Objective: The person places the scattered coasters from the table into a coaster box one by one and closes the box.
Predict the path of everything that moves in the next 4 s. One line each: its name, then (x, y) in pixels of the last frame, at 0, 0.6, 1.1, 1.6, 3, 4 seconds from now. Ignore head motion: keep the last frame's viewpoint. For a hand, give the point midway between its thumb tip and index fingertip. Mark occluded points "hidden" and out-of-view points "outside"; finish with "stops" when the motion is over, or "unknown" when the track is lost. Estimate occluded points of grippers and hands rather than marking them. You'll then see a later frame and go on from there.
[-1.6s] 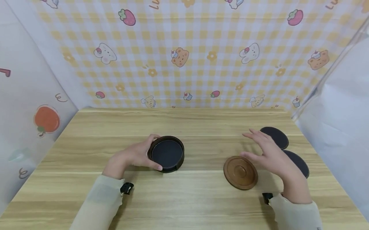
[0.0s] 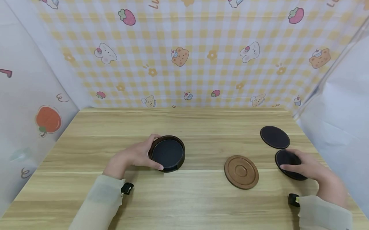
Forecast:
black round coaster: (291, 164) (289, 165) (288, 165) (286, 163) (241, 153) (213, 152)
right hand: (284, 158) (285, 162) (286, 163) (283, 161) (236, 155) (210, 154)

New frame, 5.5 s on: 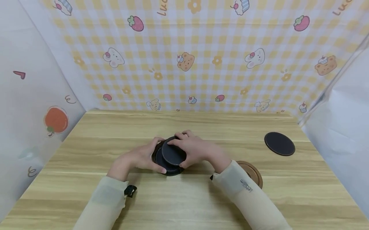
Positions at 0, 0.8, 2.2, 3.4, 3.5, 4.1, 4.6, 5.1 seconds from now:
black round coaster: (175, 151) (168, 155) stops
black round coaster: (280, 144) (280, 144) (280, 144) (277, 143) (277, 142) (272, 143) (270, 145) (265, 146)
right hand: (171, 155) (164, 159) (244, 147) (270, 147) (270, 146) (266, 145) (264, 147) (259, 149)

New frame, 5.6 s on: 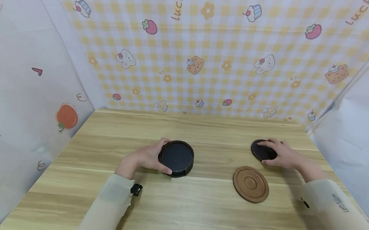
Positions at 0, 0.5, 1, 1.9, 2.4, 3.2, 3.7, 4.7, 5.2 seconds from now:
black round coaster: (265, 151) (255, 149) (242, 145) (207, 142) (188, 147) (175, 156) stops
right hand: (258, 154) (249, 152) (236, 148) (201, 147) (183, 153) (168, 162) (172, 162) (213, 166) (235, 172)

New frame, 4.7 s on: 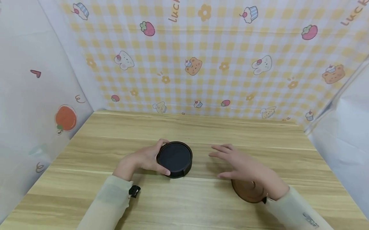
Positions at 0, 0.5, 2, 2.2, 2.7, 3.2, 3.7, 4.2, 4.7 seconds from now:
brown wooden round lid: (249, 186) (249, 186) (248, 184) (248, 184) (246, 183) (239, 180) (224, 174) (204, 166) (187, 158)
right hand: (211, 166) (233, 172) (245, 190) (245, 190) (243, 189) (236, 186) (221, 180) (202, 173) (184, 165)

